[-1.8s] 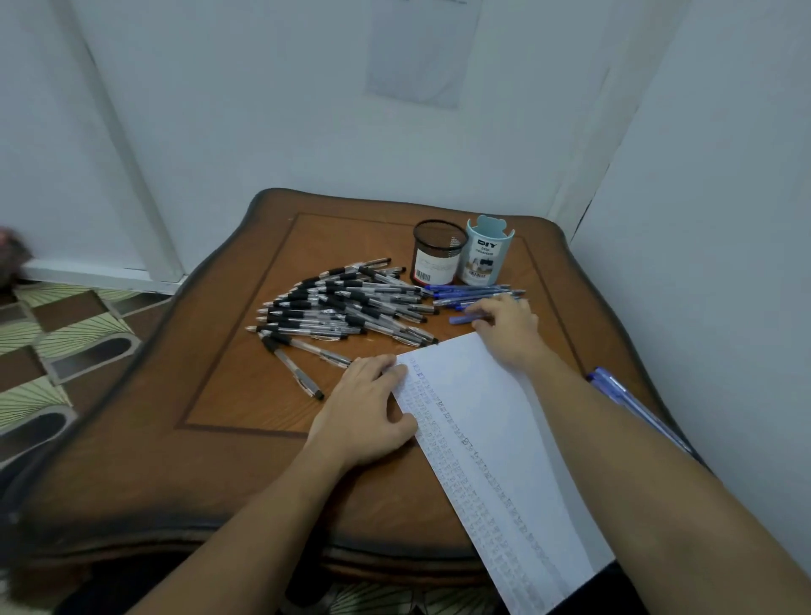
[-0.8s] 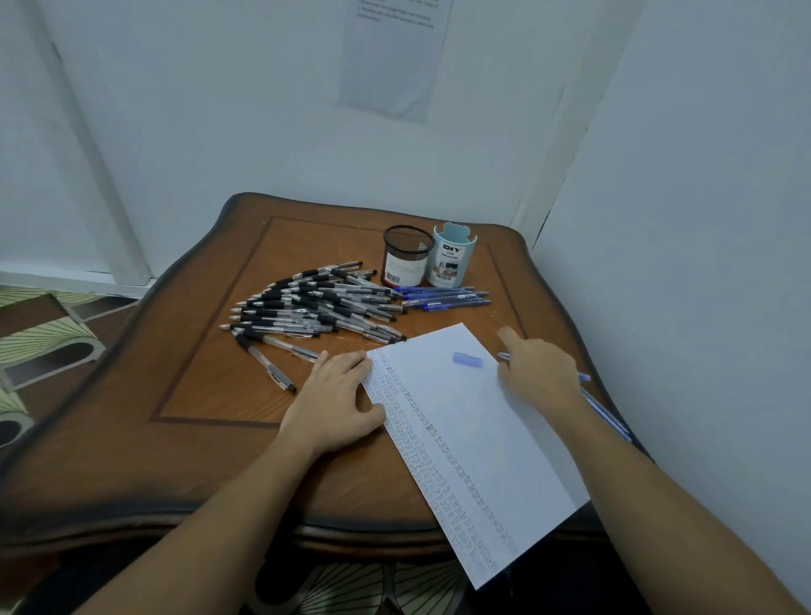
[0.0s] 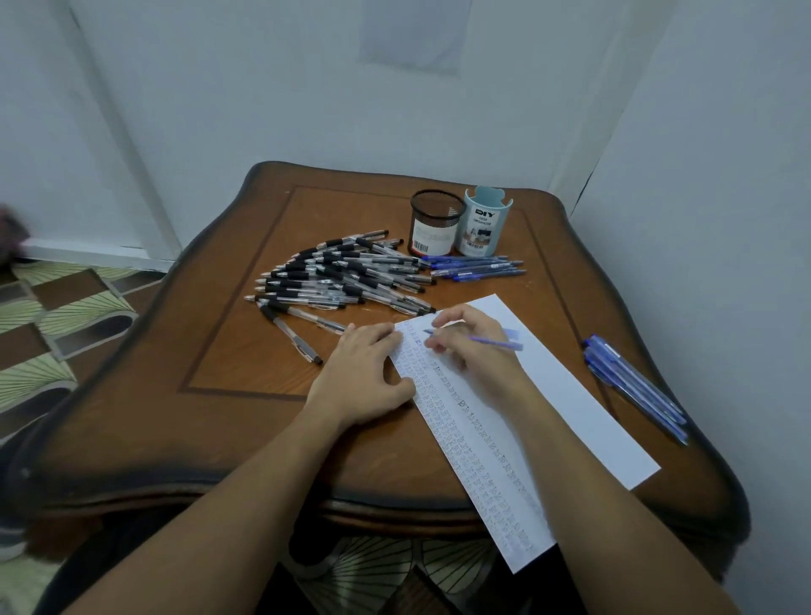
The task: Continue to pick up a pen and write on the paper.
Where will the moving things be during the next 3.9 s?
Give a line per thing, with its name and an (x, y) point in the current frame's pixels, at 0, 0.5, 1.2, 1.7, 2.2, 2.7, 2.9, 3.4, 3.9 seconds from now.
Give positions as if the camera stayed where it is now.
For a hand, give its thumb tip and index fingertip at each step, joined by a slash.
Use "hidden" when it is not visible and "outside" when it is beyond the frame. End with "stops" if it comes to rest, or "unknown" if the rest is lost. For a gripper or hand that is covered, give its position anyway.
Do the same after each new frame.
light blue stick pen: (478, 339) (474, 329) (468, 330) (468, 330) (470, 330) (515, 319) (535, 327) (501, 351) (470, 358)
translucent blue pen cap: (509, 334) (509, 334) (509, 334) (509, 334) (509, 334) (499, 332) (496, 332) (458, 337) (411, 355)
left hand: (414, 377)/(403, 327) (413, 379)/(402, 326) (412, 378)/(402, 327) (413, 379)/(402, 326) (413, 379)/(402, 327) (414, 379)/(403, 327) (413, 378)/(403, 327) (413, 376)/(408, 320) (406, 366)/(410, 345)
right hand: (428, 327)/(432, 327) (425, 344)/(449, 351) (426, 351)/(449, 355) (427, 351)/(450, 354) (428, 350)/(452, 354) (480, 289)/(465, 316) (489, 305)/(491, 310) (458, 335)/(459, 321) (423, 347)/(423, 326)

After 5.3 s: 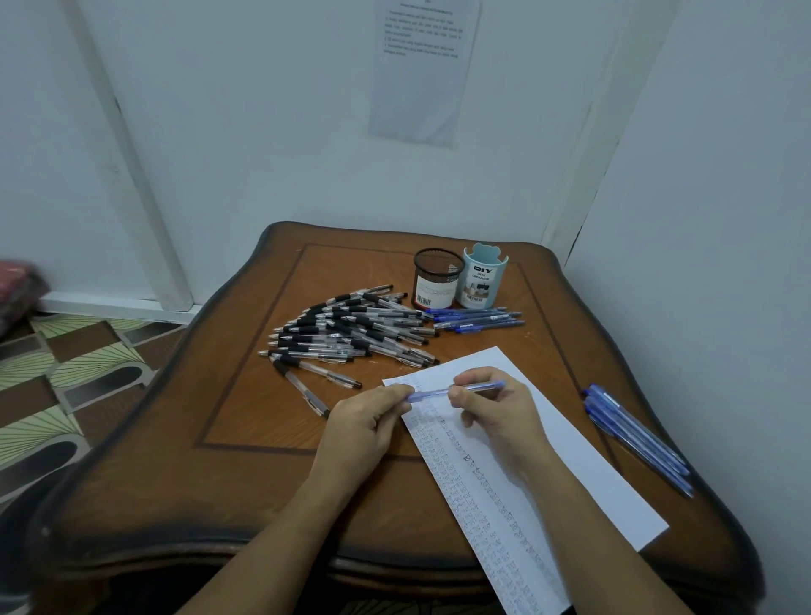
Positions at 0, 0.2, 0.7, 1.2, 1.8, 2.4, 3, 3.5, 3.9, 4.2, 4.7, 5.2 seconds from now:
light blue stick pen: (456, 391) (465, 394) (597, 370) (633, 410) (630, 409) stops
translucent blue pen cap: (413, 397) (422, 400) (570, 342) (601, 380) (598, 379) stops
blue retractable pen: (488, 326) (488, 326) (488, 326) (488, 326) (488, 326) (482, 338) (509, 362) (476, 390) (482, 385) (476, 392) stops
left hand: (404, 403)/(410, 388) (409, 407)/(415, 391) (449, 445)/(430, 390) (441, 444)/(427, 397) (441, 440)/(425, 396) (436, 438)/(424, 394) stops
right hand: (444, 388)/(447, 385) (452, 392)/(458, 387) (609, 384)/(593, 374) (646, 412)/(626, 402) (553, 359)/(542, 342) (478, 334)/(477, 334) (492, 322)/(475, 315) (426, 388)/(444, 395) (448, 367)/(448, 395) (429, 392)/(456, 405) (437, 402)/(461, 410) (439, 399)/(457, 412)

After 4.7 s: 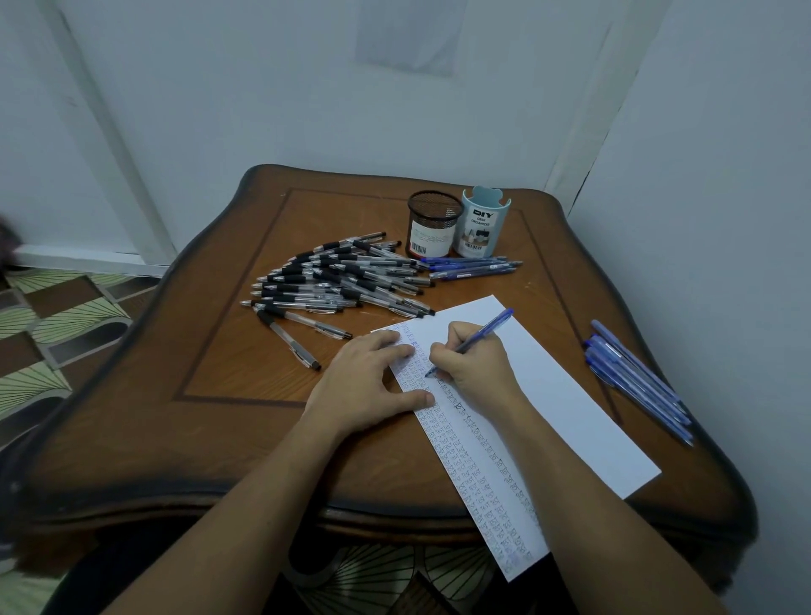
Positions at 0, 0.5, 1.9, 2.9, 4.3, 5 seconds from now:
blue retractable pen: (471, 341) (474, 340) (507, 322) (638, 315) hidden hidden
clear grey stick pen: hidden hidden hidden hidden (479, 271) (500, 327)
right hand: (432, 353)/(458, 360) (435, 350)/(454, 362) (476, 303)/(466, 330) (625, 321)/(622, 301) (465, 274)/(462, 271) (495, 322)/(484, 322)

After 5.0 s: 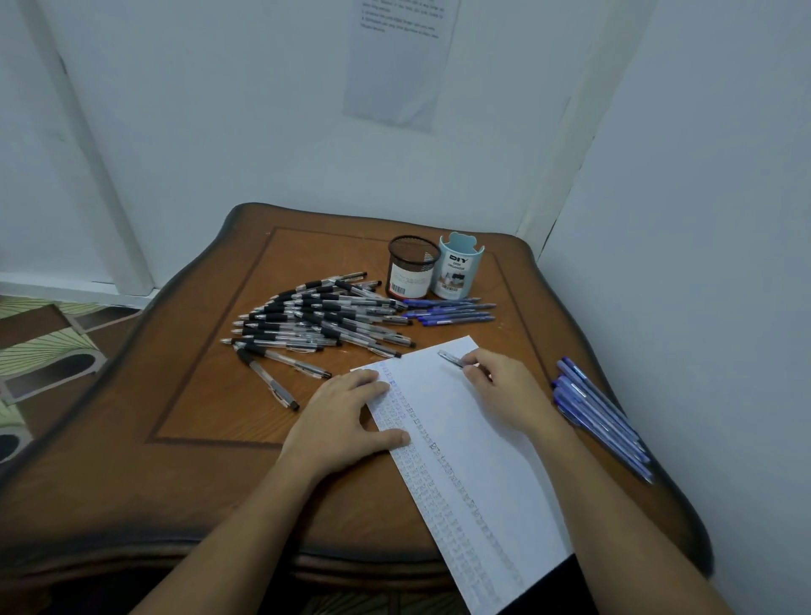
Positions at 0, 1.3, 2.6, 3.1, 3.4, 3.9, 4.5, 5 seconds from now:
clear grey stick pen: (474, 368) (479, 376) (453, 388) (454, 385) (454, 385) (455, 384) (466, 377) (490, 388)
clear pen cap: (449, 358) hidden (479, 376) (479, 376) (479, 376) (479, 376) (469, 381) (461, 384)
right hand: (469, 363)/(459, 363) (450, 359)/(424, 374) (416, 406)/(421, 414) (418, 402)/(421, 411) (420, 405)/(422, 412) (422, 404)/(424, 410) (428, 388)/(429, 395) (470, 383)/(457, 374)

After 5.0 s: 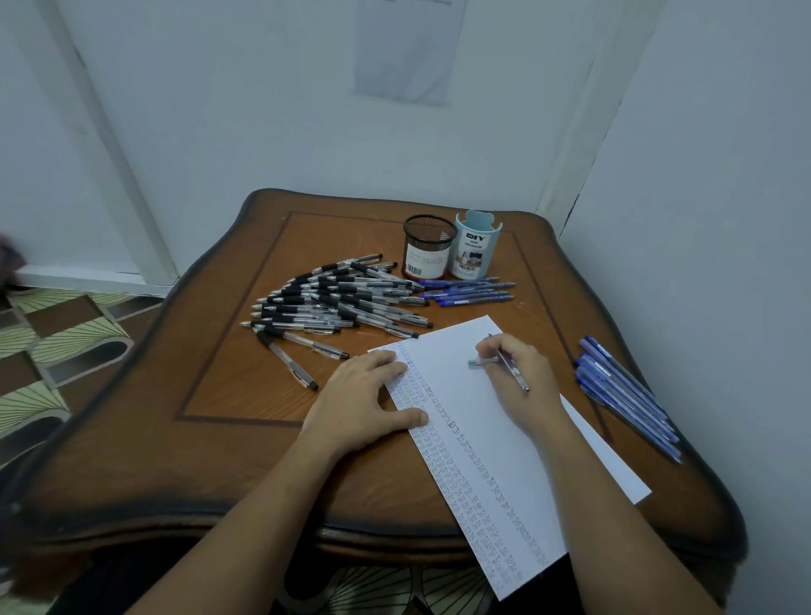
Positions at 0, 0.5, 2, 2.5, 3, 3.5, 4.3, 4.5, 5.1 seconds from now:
clear grey stick pen: (509, 366) (471, 376) (450, 359) (512, 348) (607, 366) (604, 365) stops
clear pen cap: (479, 363) (415, 373) (406, 374) (475, 335) (577, 341) (575, 340) stops
blue retractable pen: (476, 301) (476, 301) (476, 301) (476, 301) (476, 301) (476, 301) (468, 309) (503, 313) (478, 360)
white sheet of paper with writing: (503, 446) (503, 446) (503, 446) (503, 446) (503, 446) (503, 446) (488, 436) (488, 437) (499, 442)
left hand: (428, 409)/(407, 356) (413, 386)/(413, 350) (397, 368)/(404, 360) (424, 400)/(413, 359) (432, 415)/(412, 368) (425, 410)/(410, 365) (435, 423)/(411, 359) stops
right hand: (489, 361)/(475, 352) (430, 375)/(428, 359) (451, 354)/(444, 352) (536, 357)/(520, 350) (627, 378)/(622, 366) (514, 321)/(499, 310) (451, 304)/(435, 289) (480, 282)/(463, 270) (427, 367)/(441, 370)

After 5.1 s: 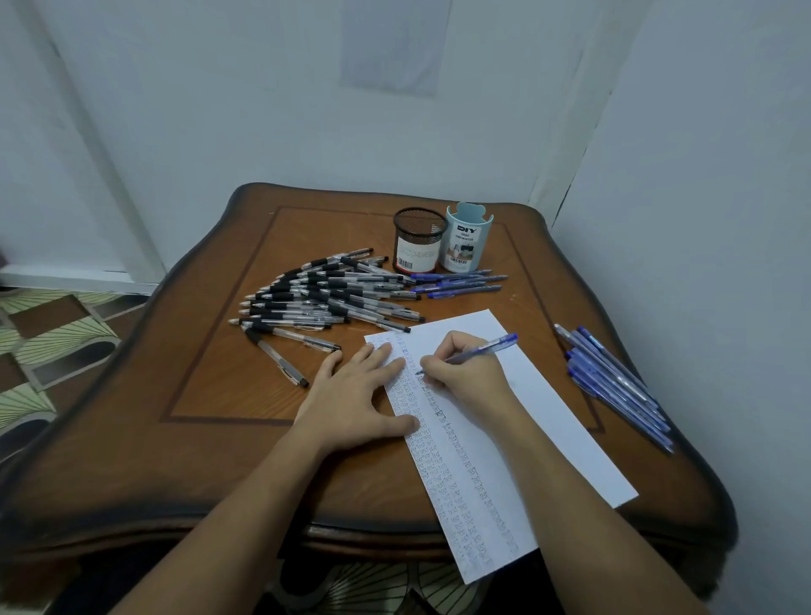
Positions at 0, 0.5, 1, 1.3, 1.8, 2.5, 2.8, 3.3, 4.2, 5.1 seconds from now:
blue retractable pen: (470, 354) (460, 355) (462, 354) (460, 355) (459, 355) (470, 350) (473, 344) (469, 349) (612, 351) hidden
right hand: (419, 362)/(433, 365) (421, 366)/(441, 377) (420, 367)/(438, 378) (420, 364)/(439, 377) (419, 365)/(437, 376) (433, 356)/(447, 368) (473, 311)/(446, 327) (462, 321)/(449, 330) (595, 342)/(590, 332) (467, 297)/(461, 297)

